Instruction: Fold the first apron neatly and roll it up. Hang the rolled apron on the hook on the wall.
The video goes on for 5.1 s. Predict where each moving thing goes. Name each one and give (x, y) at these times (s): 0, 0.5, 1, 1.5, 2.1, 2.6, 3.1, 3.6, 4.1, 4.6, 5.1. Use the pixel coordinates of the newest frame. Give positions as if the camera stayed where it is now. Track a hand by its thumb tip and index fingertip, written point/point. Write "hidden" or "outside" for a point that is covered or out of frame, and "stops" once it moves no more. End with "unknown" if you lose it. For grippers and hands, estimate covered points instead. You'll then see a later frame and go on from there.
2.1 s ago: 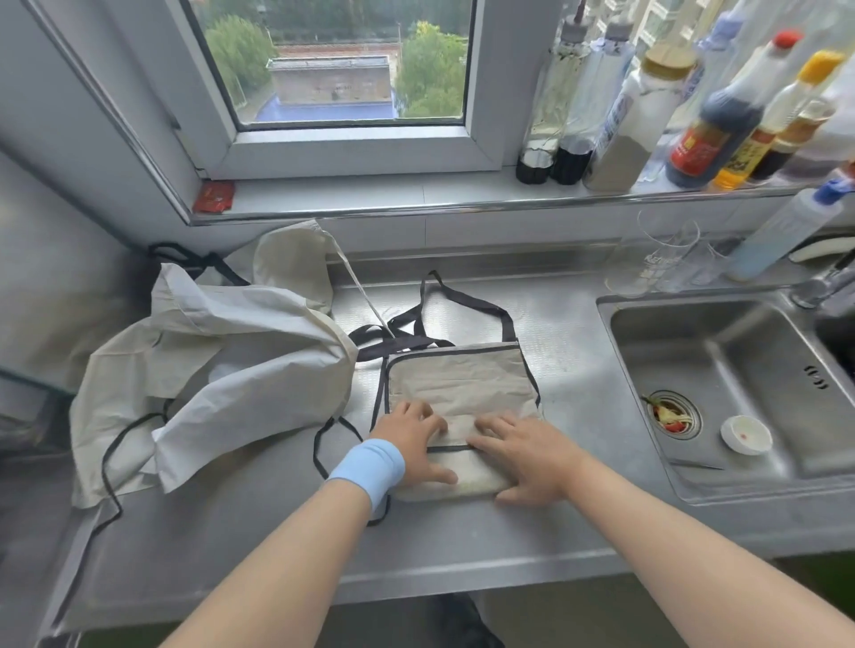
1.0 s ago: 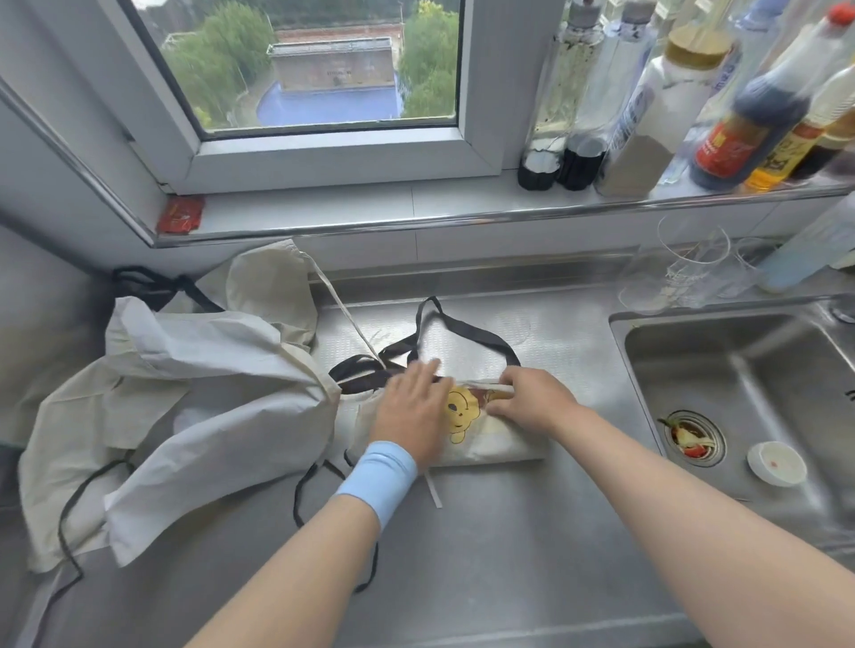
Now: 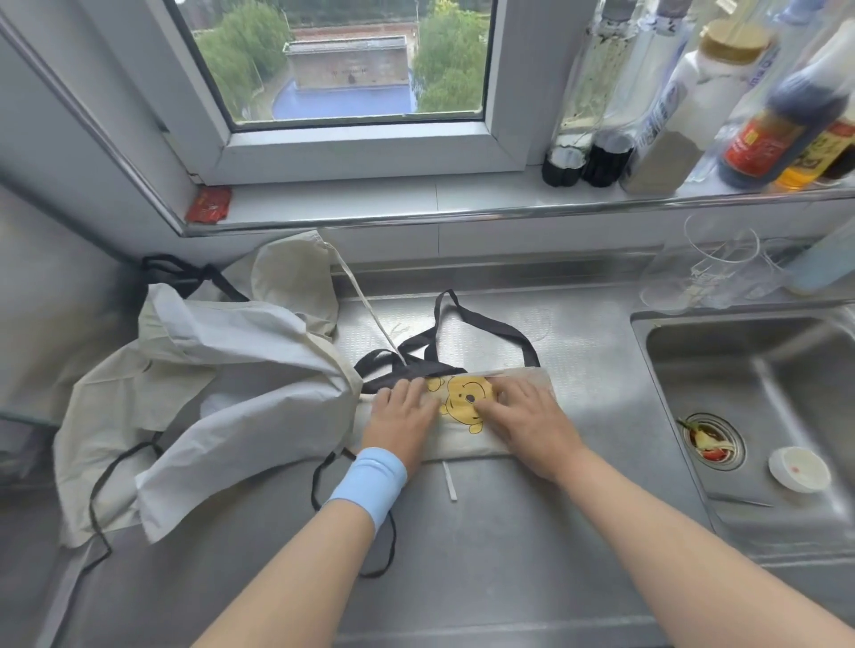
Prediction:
beige apron with yellow bear print: (457, 415) (462, 398) (467, 392) (460, 394) (454, 390) (456, 382) (468, 379) (463, 379) (444, 366) (363, 375) (320, 476)
left hand: (405, 440)/(425, 414) (433, 417)/(435, 406) (436, 389)/(448, 383) (437, 410)/(441, 380) (429, 410)/(422, 394) (419, 372)/(438, 363) (453, 396)/(461, 358) (459, 398)/(452, 368) (418, 378)/(420, 377) (367, 420)/(366, 426) (334, 549)/(362, 509)
right hand: (489, 426)/(478, 404) (502, 395)/(506, 396) (509, 380)/(510, 360) (496, 387)/(484, 355) (495, 395)/(503, 392) (486, 367)/(483, 339) (488, 381)/(481, 346) (505, 380)/(500, 382) (467, 359)/(464, 358) (411, 335)/(395, 297) (395, 377)/(363, 334)

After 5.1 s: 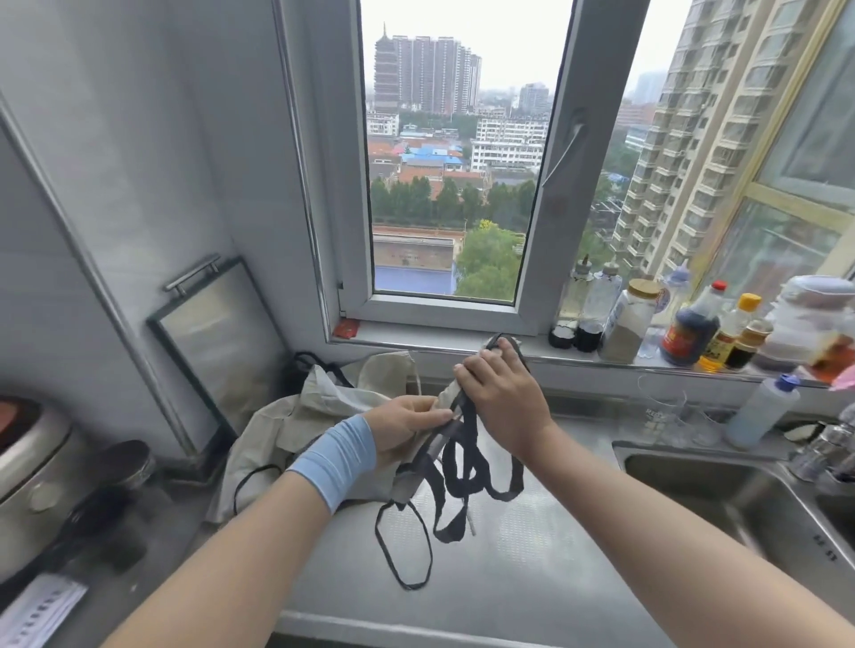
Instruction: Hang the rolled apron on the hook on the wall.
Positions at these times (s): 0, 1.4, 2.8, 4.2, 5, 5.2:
beige apron with yellow bear print: (448, 412) (330, 311) (340, 299) (350, 285) (371, 263) (389, 284)
left hand: (460, 418)/(463, 423) (345, 315)/(346, 311) (361, 288)/(370, 306) (366, 289)/(365, 292) (381, 277)/(380, 275) (378, 299)/(387, 293)
right hand: (478, 382)/(466, 369) (359, 272)/(347, 277) (360, 297)/(361, 303) (432, 301)/(424, 291) (399, 307)/(396, 309) (394, 327)/(396, 334)

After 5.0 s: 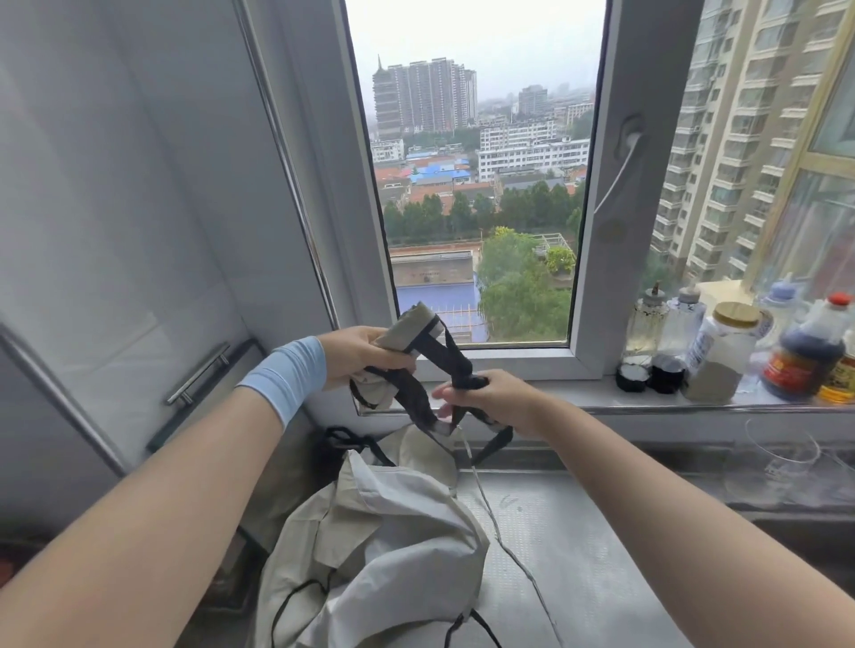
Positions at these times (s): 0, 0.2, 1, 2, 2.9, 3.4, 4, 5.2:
beige apron with yellow bear print: (401, 350) (427, 374) (441, 451) (513, 481) (552, 605) (556, 607) (559, 615) (545, 563)
left hand: (416, 371)/(414, 364) (417, 407)/(427, 392) (446, 476)/(435, 470) (528, 507)/(525, 490) (538, 609)/(552, 600) (545, 588)/(556, 598) (549, 592)/(545, 593) (538, 536)/(539, 537)
right hand: (442, 399)/(438, 399) (439, 423)/(443, 432) (461, 442)/(447, 445) (533, 491)/(530, 516) (558, 603)/(552, 593) (559, 612)/(557, 600) (552, 583)/(558, 603) (554, 536)/(549, 541)

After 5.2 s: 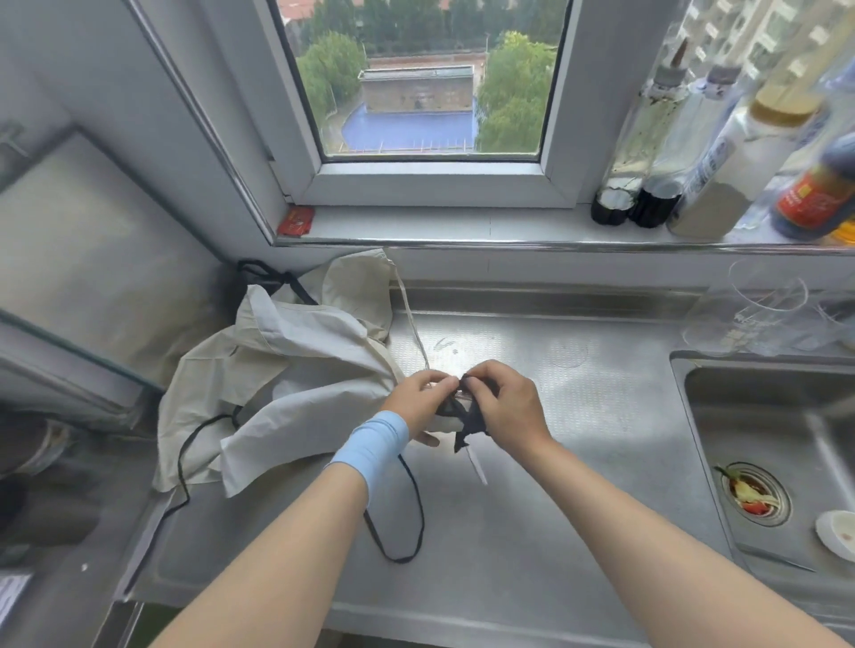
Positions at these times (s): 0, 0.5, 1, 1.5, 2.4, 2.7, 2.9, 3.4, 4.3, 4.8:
beige apron with yellow bear print: (458, 408) (365, 291) (77, 51) outside hidden outside outside outside outside outside
left hand: (454, 382)/(457, 382) (349, 273)/(354, 274) outside outside unknown
right hand: (472, 381)/(466, 387) (359, 240)/(361, 249) outside outside unknown

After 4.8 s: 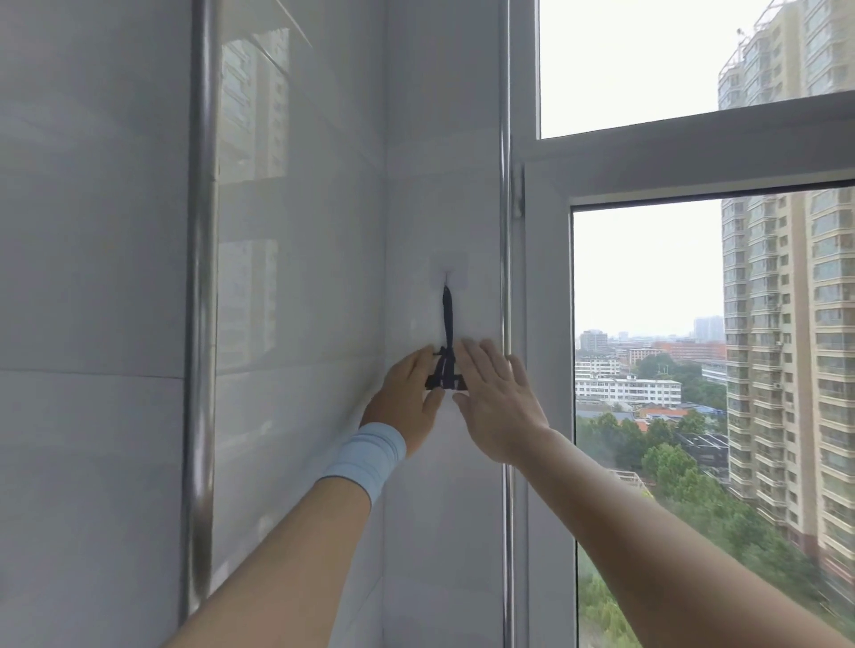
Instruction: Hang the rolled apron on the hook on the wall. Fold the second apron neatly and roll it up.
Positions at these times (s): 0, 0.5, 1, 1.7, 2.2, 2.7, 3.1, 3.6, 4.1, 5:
beige apron with yellow bear print: (445, 374) (428, 367) (428, 367) hidden hidden hidden hidden hidden hidden hidden
left hand: (438, 384)/(430, 346) (466, 409)/(452, 374) outside outside outside outside outside unknown
right hand: (458, 390)/(466, 339) (519, 403)/(514, 367) outside outside outside outside outside unknown

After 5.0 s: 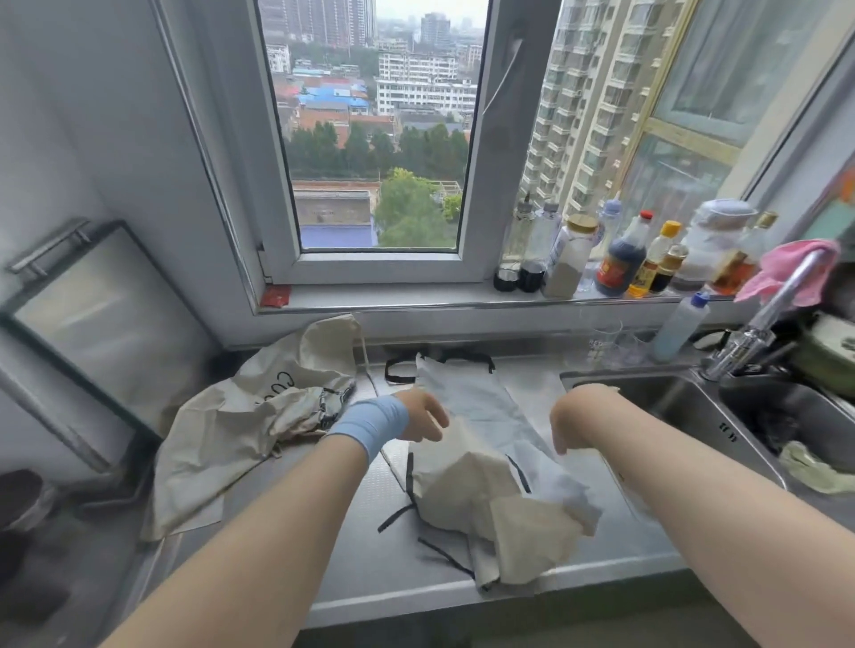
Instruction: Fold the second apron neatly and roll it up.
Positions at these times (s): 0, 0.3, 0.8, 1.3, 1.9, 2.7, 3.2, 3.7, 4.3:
white and cream apron with black ties: (492, 468) (481, 472) (489, 424) (498, 445) (510, 466) (517, 489) (498, 507) (478, 457) (475, 416)
left hand: (439, 438)/(448, 429) (449, 452)/(426, 430) (428, 409)/(412, 401) (437, 445)/(413, 427) (460, 518)/(471, 519) (471, 450)/(467, 455) (434, 482)/(439, 485) (430, 394)/(420, 383) (424, 355)/(422, 361)
right hand: (571, 440)/(561, 429) (472, 452)/(491, 449) (475, 386)/(467, 387) (464, 492)/(492, 494) (482, 546)/(497, 531) (537, 488)/(529, 489) (518, 480)/(491, 465) (492, 396)/(487, 381) (490, 360)/(487, 362)

